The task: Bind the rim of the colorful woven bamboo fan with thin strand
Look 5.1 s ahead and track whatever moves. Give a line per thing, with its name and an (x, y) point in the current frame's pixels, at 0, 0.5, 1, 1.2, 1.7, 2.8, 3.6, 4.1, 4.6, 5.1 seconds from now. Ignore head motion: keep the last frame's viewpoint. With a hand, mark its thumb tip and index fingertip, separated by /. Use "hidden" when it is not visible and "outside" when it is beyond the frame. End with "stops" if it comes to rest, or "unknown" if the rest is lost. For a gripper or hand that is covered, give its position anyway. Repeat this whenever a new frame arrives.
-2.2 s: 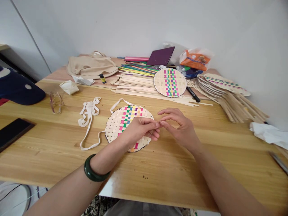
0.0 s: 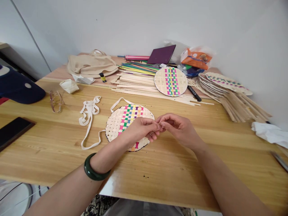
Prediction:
thin pale strand: (161, 125) (160, 126) (160, 130) (160, 131) (163, 126) (168, 115) (159, 100) (157, 106) (158, 112) (155, 115)
left hand: (161, 127)/(161, 132) (160, 129)/(160, 133) (161, 134)/(161, 138) (161, 135)/(161, 138) (163, 131)/(162, 136) (134, 121)/(134, 122) (117, 100)/(116, 103) (114, 106)/(113, 108) (98, 110)/(100, 111) (96, 114)/(97, 116)
right hand: (161, 123)/(160, 126) (164, 126)/(156, 122) (163, 131)/(157, 131) (163, 132)/(158, 133) (167, 123)/(164, 125) (189, 104)/(188, 105) (194, 102)/(193, 103) (189, 103)/(188, 105) (172, 112)/(172, 113) (168, 115)/(168, 116)

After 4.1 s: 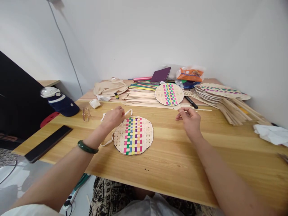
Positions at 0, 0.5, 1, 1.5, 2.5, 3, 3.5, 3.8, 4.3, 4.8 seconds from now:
colorful woven bamboo fan: (134, 136) (134, 136) (134, 136) (134, 136) (134, 136) (139, 139) (144, 137) (148, 137) (149, 137) (150, 135)
thin pale strand: (155, 113) (156, 118) (154, 120) (155, 120) (163, 117) (156, 128) hidden hidden hidden hidden
left hand: (124, 114)/(123, 117) (113, 118)/(114, 119) (111, 121)/(112, 123) (110, 123)/(110, 126) (117, 123)/(115, 126) (125, 124)/(125, 126) (127, 122)/(129, 125) (127, 122)/(128, 124) (119, 128)/(118, 132) (121, 127)/(120, 129)
right hand: (179, 109)/(180, 111) (166, 116)/(167, 118) (163, 118)/(164, 120) (162, 119)/(165, 120) (172, 112)/(172, 114) (158, 129)/(157, 131) (156, 125)/(157, 127) (157, 123)/(158, 125) (159, 122)/(160, 123) (160, 121)/(161, 122)

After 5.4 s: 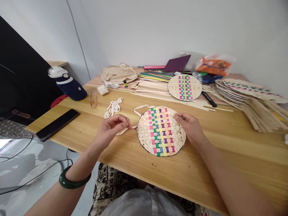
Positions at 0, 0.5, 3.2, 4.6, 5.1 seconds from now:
colorful woven bamboo fan: (162, 131) (134, 120) stops
thin pale strand: (130, 126) (191, 108) hidden (180, 122) (181, 123)
left hand: (128, 123)/(127, 126) (135, 118)/(133, 121) (145, 133)/(144, 138) (178, 121)/(183, 118) (182, 124)/(183, 128)
right hand: (173, 116)/(174, 118) (200, 104)/(198, 105) outside (183, 123)/(181, 123) (182, 124)/(181, 125)

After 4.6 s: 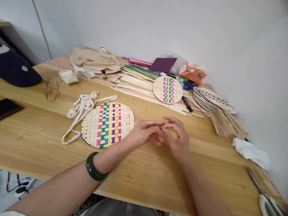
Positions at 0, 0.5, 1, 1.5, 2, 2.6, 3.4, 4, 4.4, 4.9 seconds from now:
left hand: (160, 127)/(165, 124) (164, 130)/(164, 135) (162, 129)/(161, 134) (161, 130)/(160, 135) (160, 131)/(160, 135) (159, 132)/(160, 136) (162, 136)/(165, 140) (159, 130)/(161, 134) stops
right hand: (164, 129)/(163, 129) (163, 130)/(162, 131) (170, 128)/(166, 125) (165, 131)/(161, 128) (165, 130)/(161, 131) (162, 133)/(160, 133) (165, 130)/(162, 129) (162, 133)/(163, 138) (162, 132)/(159, 134) (161, 133)/(162, 136)

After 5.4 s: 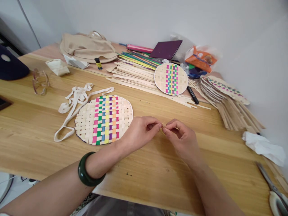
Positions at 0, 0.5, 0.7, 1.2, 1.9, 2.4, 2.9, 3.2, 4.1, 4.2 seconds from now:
thin pale strand: (162, 127) (163, 127) (163, 127) (162, 127) (162, 126) (165, 126) (166, 124) (176, 119) hidden hidden
left hand: (161, 126)/(163, 130) (162, 126)/(164, 131) (161, 126)/(164, 131) (161, 126)/(164, 131) (159, 125)/(159, 133) (161, 127)/(162, 134) (160, 124)/(161, 130) (155, 123)/(151, 129) (123, 154)/(123, 160) (124, 155)/(126, 160)
right hand: (163, 129)/(166, 132) (164, 129)/(167, 132) (165, 128)/(167, 132) (166, 128)/(167, 132) (164, 128)/(165, 131) (170, 124)/(174, 124) (172, 124)/(173, 119) (205, 115)/(208, 111) (215, 117)/(212, 106) (193, 119)/(189, 109)

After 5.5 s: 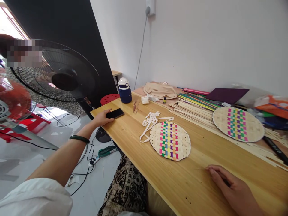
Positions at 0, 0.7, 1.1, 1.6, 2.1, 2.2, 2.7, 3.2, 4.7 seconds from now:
thin pale strand: hidden hidden hidden (219, 171) (213, 161) (211, 154) (217, 146) (225, 168) (255, 177)
left hand: (114, 119)/(111, 109) (114, 117)/(111, 107) (122, 114)/(117, 105) (222, 174)/(226, 182) (200, 140)/(205, 142) (191, 125)/(193, 124) (160, 109)/(156, 111) (232, 162)/(222, 151) (233, 175)/(226, 177)
right hand: (209, 173)/(207, 171) (208, 173)/(206, 171) (212, 169)/(210, 171) (219, 169)/(214, 169) (219, 170)/(213, 169) (228, 170)/(221, 170) (266, 171)/(261, 164) (230, 172)/(217, 167) outside

